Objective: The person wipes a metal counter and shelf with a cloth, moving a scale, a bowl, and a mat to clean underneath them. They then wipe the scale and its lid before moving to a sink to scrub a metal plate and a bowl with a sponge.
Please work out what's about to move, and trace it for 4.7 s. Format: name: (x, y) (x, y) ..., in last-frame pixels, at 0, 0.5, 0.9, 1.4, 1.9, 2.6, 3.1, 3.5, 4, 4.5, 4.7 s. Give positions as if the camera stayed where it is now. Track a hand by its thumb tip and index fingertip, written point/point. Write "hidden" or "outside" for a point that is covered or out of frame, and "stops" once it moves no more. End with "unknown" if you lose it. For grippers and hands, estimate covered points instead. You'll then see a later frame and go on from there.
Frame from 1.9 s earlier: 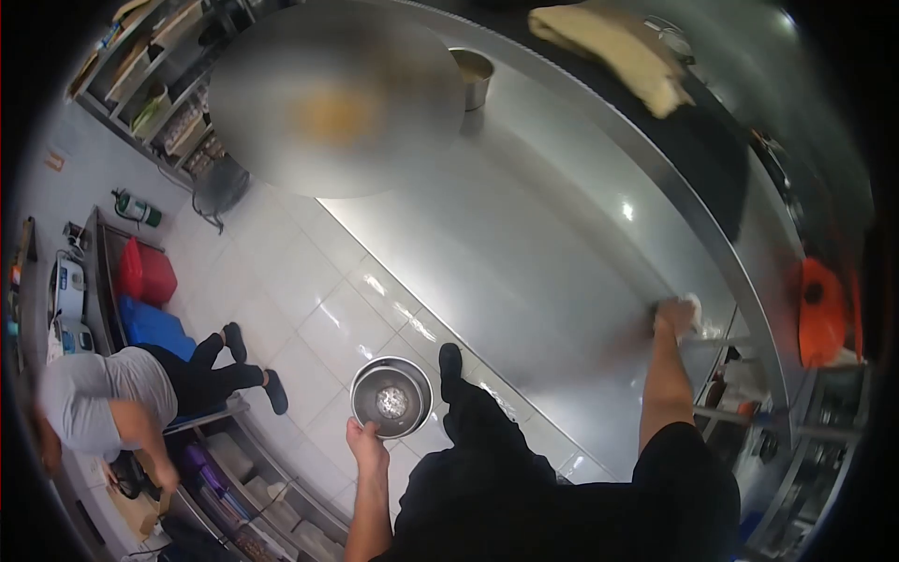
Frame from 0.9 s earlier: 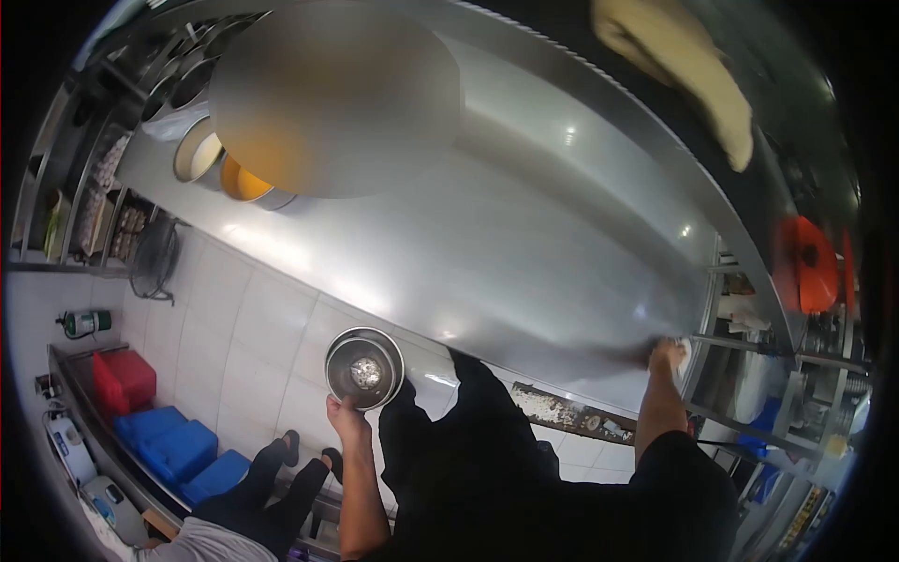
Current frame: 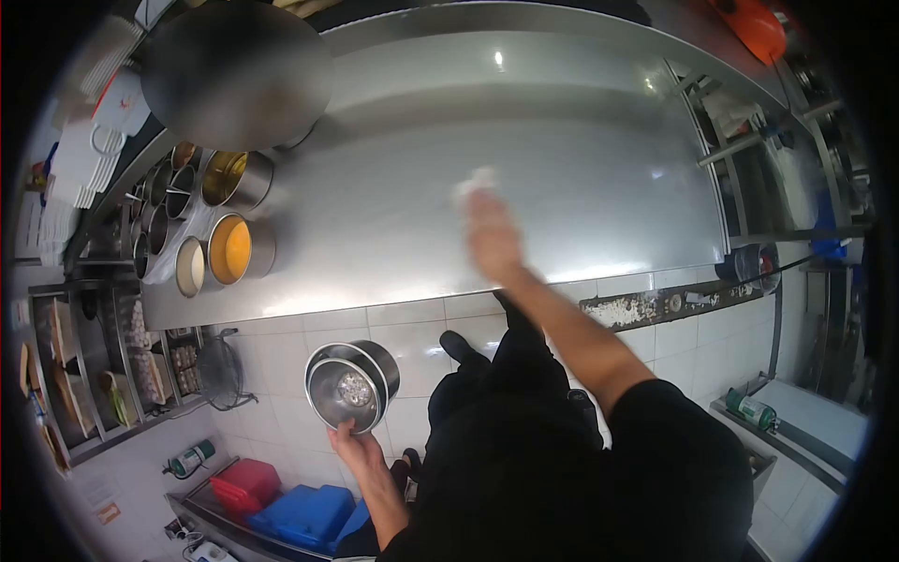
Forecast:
white wiping cloth: (478, 184) (632, 164) (334, 166) hidden hidden hidden hidden hidden hidden (733, 215) (730, 202)
small steel bowl: (346, 393) (350, 367) (359, 343) (349, 314) (322, 350) (358, 275) (447, 165) (501, 140) (488, 150) (559, 168) (574, 187)
steel pot of soapy water: (360, 379) (373, 355) (387, 324) (386, 296) (347, 325) (398, 265) (479, 175) (526, 163) (519, 175) (580, 192) (594, 208)
left hand: (352, 420)/(335, 402) (359, 402)/(340, 375) (374, 382)/(350, 356) (367, 350)/(349, 333) (340, 376)/(317, 366) (371, 314)/(355, 295) (452, 208)/(440, 193) (504, 181)/(496, 169) (482, 197)/(471, 178) (544, 201)/(533, 168) (560, 220)/(550, 184)
right hand: (480, 228)/(479, 197) (608, 183)/(625, 167) (334, 184)/(327, 168) (593, 71)/(595, 65) (467, 50)/(468, 43) (536, 37)/(533, 33) (657, 66)/(660, 67) (652, 74)/(660, 77) (698, 120)/(709, 131) (724, 227)/(728, 216) (723, 214)/(727, 203)

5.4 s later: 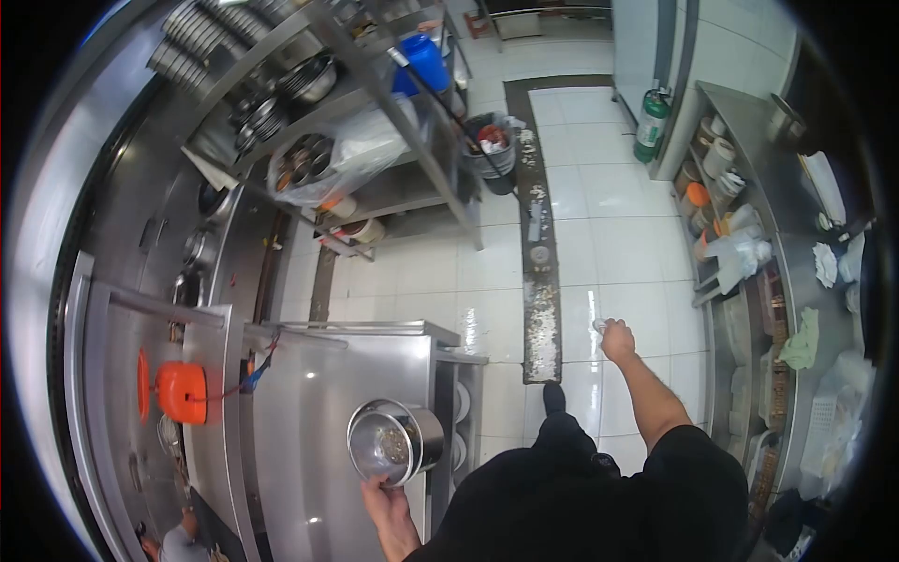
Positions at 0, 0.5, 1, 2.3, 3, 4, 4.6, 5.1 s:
white wiping cloth: (600, 327) (570, 303) hidden (656, 120) (606, 70) (591, 22) outside outside
small steel bowl: (381, 445) (421, 321) (453, 203) (504, 29) outside outside outside outside
steel pot of soapy water: (405, 438) (439, 315) (455, 196) (505, 25) outside outside outside outside
left hand: (383, 475)/(371, 465) (416, 350)/(403, 341) (439, 224)/(427, 224) (499, 34)/(493, 33) outside outside outside outside
right hand: (600, 338)/(604, 328) (576, 279)/(578, 283) (644, 302)/(648, 313) (635, 89)/(641, 92) (595, 43)/(601, 47) outside outside outside

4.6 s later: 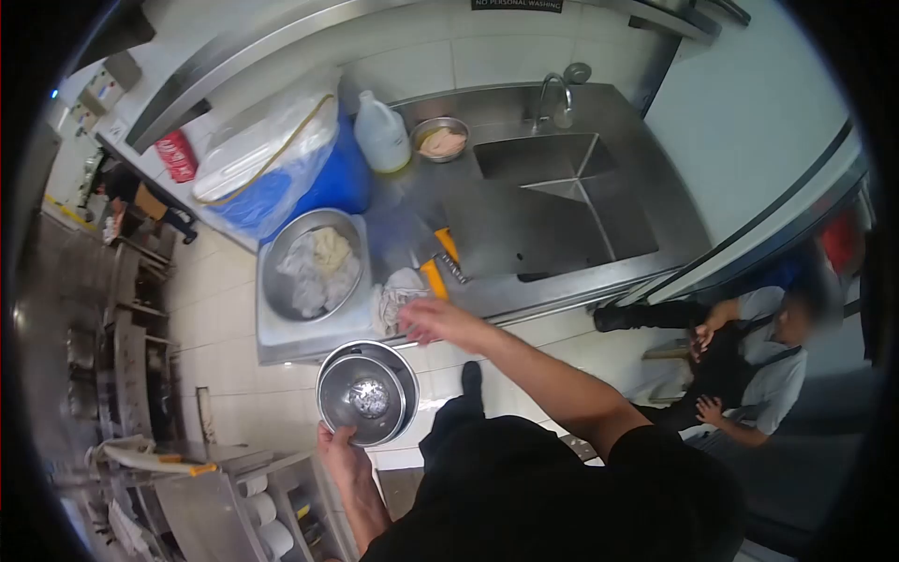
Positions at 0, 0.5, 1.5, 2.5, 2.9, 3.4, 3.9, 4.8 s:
small steel bowl: (362, 398) (460, 224) (529, 148) (514, 190) hidden hidden hidden hidden
steel pot of soapy water: (374, 391) (471, 226) (609, 127) (604, 114) stops
green and yellow sponge: hidden hidden (606, 127) (606, 127) (597, 113) (605, 95) (567, 138) (530, 156)
black scouring pad: hidden hidden (619, 127) (619, 127) (617, 116) (614, 102) (590, 136) (573, 134)
left hand: (351, 424)/(339, 414) (425, 230)/(423, 222) (514, 143)/(510, 154) (503, 181)/(491, 183) (518, 181)/(510, 184) (605, 112)/(591, 113) (562, 128)/(560, 132) (534, 150)/(529, 146)
right hand: (406, 315)/(401, 317) (510, 217)/(519, 213) (625, 134)/(631, 138) (613, 114)/(616, 109) (602, 122)/(597, 111) (612, 102)/(612, 94) (589, 138)/(587, 131) (578, 135)/(577, 133)

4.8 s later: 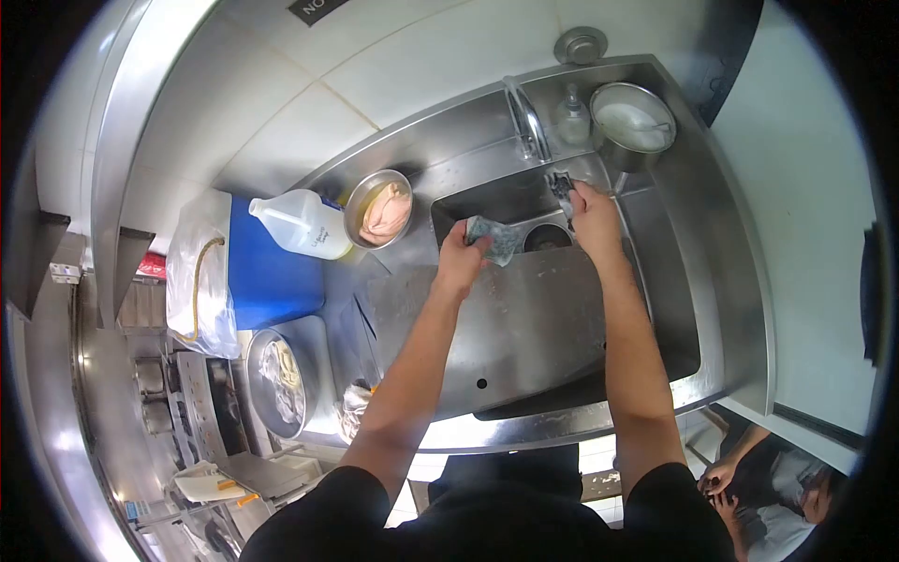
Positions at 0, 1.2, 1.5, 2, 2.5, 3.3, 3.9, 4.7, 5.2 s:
green and yellow sponge: (492, 239) (501, 268) (500, 290) (531, 264) (621, 114) (648, 77) (522, 335) (490, 303) (434, 312)
black scouring pad: (562, 191) (516, 224) (495, 263) (536, 246) (615, 108) (644, 82) (518, 314) (477, 306) (436, 315)
flat metal plate with holes: (499, 320) (499, 320) (499, 320) (499, 320) (499, 320) (505, 332) (497, 334) (497, 334) (488, 337)
left hand: (490, 239)/(487, 227) (484, 237)/(493, 245) (458, 229)/(491, 238) (529, 241)/(516, 212) (467, 315)/(455, 298) (396, 332)/(387, 335) (401, 336)/(381, 314) (444, 332)/(424, 306) (402, 354)/(391, 363)
right hand: (571, 193)/(572, 184) (529, 221)/(531, 215) (504, 253)/(508, 247) (540, 240)/(551, 229) (621, 115)/(624, 104) (641, 90)/(656, 76) (543, 292)/(528, 295) (478, 308)/(492, 299) (453, 324)/(445, 307)

